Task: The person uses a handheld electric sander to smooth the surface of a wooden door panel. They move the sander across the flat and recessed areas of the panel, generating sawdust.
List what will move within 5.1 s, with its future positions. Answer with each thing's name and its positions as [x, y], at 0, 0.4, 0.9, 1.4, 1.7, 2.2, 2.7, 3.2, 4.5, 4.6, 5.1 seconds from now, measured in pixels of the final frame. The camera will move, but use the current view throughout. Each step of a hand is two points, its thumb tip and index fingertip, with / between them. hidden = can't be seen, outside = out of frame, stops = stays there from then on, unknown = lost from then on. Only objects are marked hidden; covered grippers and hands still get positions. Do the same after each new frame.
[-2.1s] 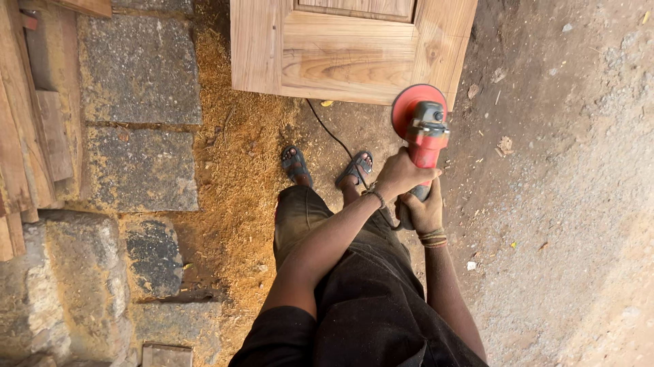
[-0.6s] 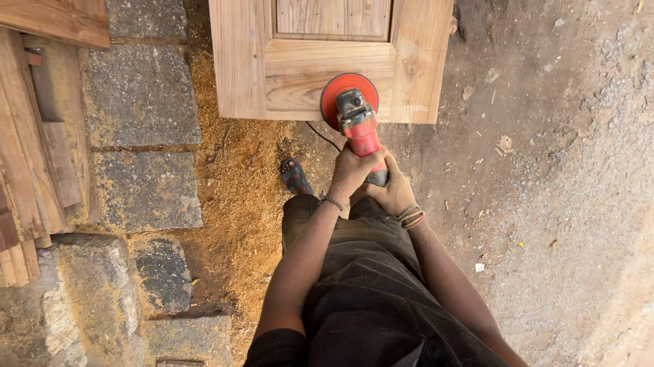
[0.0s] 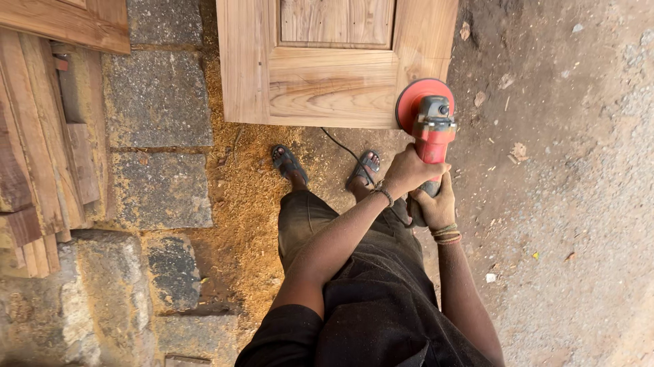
red electric disc sander: [432, 133] [335, 116] [257, 117] [337, 117] [361, 122] [416, 127] [333, 106] [297, 93] [349, 109] [322, 106] [240, 103]
left hand: [446, 168]/[424, 154] [353, 151]/[341, 143] [285, 137]/[278, 134] [361, 148]/[348, 140] [385, 153]/[371, 145] [434, 166]/[417, 155] [355, 136]/[346, 129] [328, 117]/[318, 119] [365, 144]/[349, 133] [341, 139]/[329, 130] [265, 125]/[263, 124]
right hand: [412, 188]/[430, 167] [331, 178]/[349, 154] [271, 175]/[287, 135] [340, 181]/[361, 144] [361, 183]/[381, 150] [400, 186]/[420, 168] [340, 167]/[354, 146] [310, 155]/[326, 119] [338, 168]/[358, 147] [315, 167]/[336, 143] [253, 163]/[273, 125]

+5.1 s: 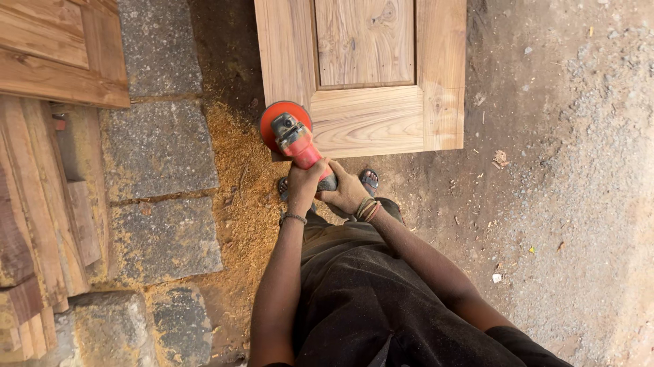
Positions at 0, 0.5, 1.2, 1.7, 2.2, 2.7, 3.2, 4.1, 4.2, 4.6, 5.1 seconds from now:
red electric disc sander: [297, 143] [382, 139] [467, 129] [318, 126] [344, 116] [401, 112] [463, 122] [315, 149] [332, 156] [448, 159] [465, 167]
left hand: [325, 159]/[316, 159] [411, 161]/[395, 159] [485, 158]/[461, 146] [353, 143]/[345, 146] [376, 133]/[364, 140] [431, 136]/[412, 137] [483, 151]/[458, 142] [346, 167]/[333, 166] [366, 172]/[350, 167] [472, 189]/[447, 181] [479, 205]/[451, 185]
right hand: [316, 196]/[326, 159] [399, 192]/[405, 161] [461, 180]/[468, 163] [343, 177]/[349, 148] [366, 168]/[372, 135] [411, 167]/[421, 141] [454, 174]/[467, 155] [339, 202]/[345, 169] [356, 207]/[362, 178] [445, 211]/[460, 191] [444, 228]/[461, 202]

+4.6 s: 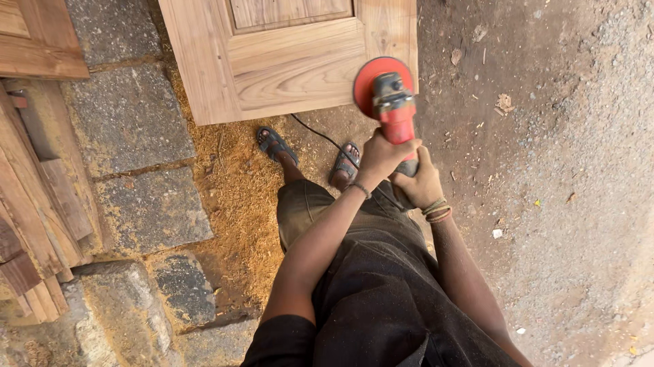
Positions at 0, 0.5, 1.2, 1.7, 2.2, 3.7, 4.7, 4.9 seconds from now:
red electric disc sander: [393, 110] [405, 118] [98, 86] outside outside outside outside outside
left hand: [418, 144]/[396, 137] [421, 163]/[394, 141] [128, 126]/[121, 107] outside outside outside outside outside
right hand: [390, 172]/[411, 148] [384, 191]/[406, 160] [142, 179]/[157, 133] [94, 47]/[135, 26] outside outside outside outside

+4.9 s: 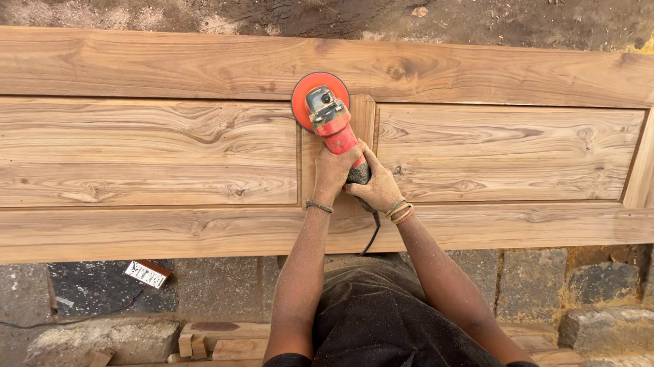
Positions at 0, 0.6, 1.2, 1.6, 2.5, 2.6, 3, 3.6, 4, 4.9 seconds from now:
red electric disc sander: [331, 122] [380, 124] [466, 132] [466, 131] [187, 152] [197, 152] [247, 163] [211, 168] [78, 177] outside
left hand: [361, 145]/[347, 139] [407, 152]/[384, 143] [483, 163]/[464, 149] [481, 163]/[455, 148] [219, 178]/[214, 165] [228, 182]/[218, 168] [266, 209]/[250, 186] [249, 205]/[236, 173] [116, 220]/[113, 187] outside
right hand: [345, 187]/[361, 140] [386, 189]/[405, 149] [451, 191]/[466, 164] [447, 188]/[462, 162] [220, 221]/[236, 170] [238, 225]/[245, 185] [272, 226]/[279, 199] [222, 252]/[229, 215] [92, 251]/[104, 219] outside

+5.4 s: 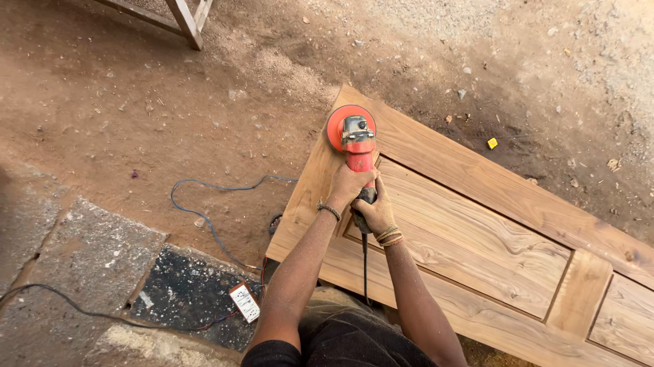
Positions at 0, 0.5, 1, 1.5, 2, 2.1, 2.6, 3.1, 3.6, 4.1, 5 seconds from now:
red electric disc sander: [357, 149] [369, 160] [343, 153] [351, 153] [346, 168] [341, 156] [349, 170] [342, 150] [379, 167] [412, 182] [369, 161]
left hand: [376, 174]/[363, 173] [390, 183]/[367, 174] [364, 174]/[346, 172] [371, 178]/[354, 174] [366, 193]/[344, 184] [361, 180]/[346, 179] [370, 195]/[347, 187] [365, 173]/[350, 169] [400, 195]/[378, 186] [427, 212]/[407, 203] [389, 186]/[374, 181]
right hand: [356, 202]/[371, 171] [371, 208]/[378, 183] [348, 204]/[361, 176] [351, 204]/[361, 181] [343, 219]/[356, 195] [343, 206]/[354, 183] [348, 222]/[362, 197] [348, 203]/[362, 171] [378, 219]/[392, 195] [402, 231]/[414, 215] [371, 211]/[386, 184]

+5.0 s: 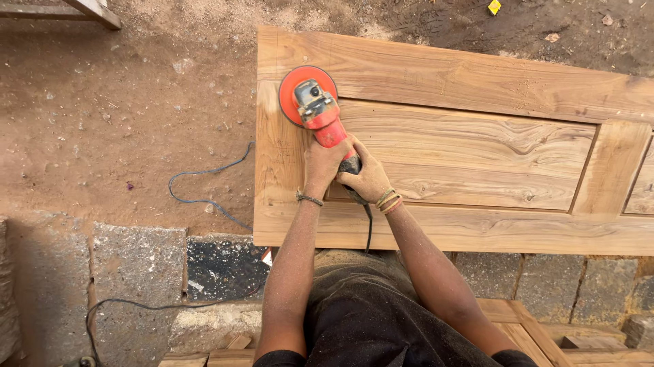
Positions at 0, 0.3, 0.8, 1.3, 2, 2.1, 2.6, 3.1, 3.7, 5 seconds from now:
red electric disc sander: [321, 117] [354, 120] [411, 126] [455, 130] [539, 137] [558, 140] [579, 136] [451, 116] [296, 105] [519, 123]
left hand: [351, 140]/[335, 136] [384, 145]/[363, 136] [437, 156]/[411, 147] [483, 161]/[450, 152] [557, 170]/[527, 158] [574, 171]/[545, 156] [586, 169]/[559, 159] [474, 147]/[447, 133] [326, 127]/[314, 125] [538, 154]/[512, 142]
right hand: [338, 176]/[349, 135] [367, 179]/[380, 142] [413, 186]/[430, 152] [455, 189]/[469, 158] [532, 189]/[540, 168] [544, 190]/[550, 173] [563, 183]/[570, 165] [444, 172]/[453, 151] [316, 166]/[328, 125] [509, 176]/[516, 158]

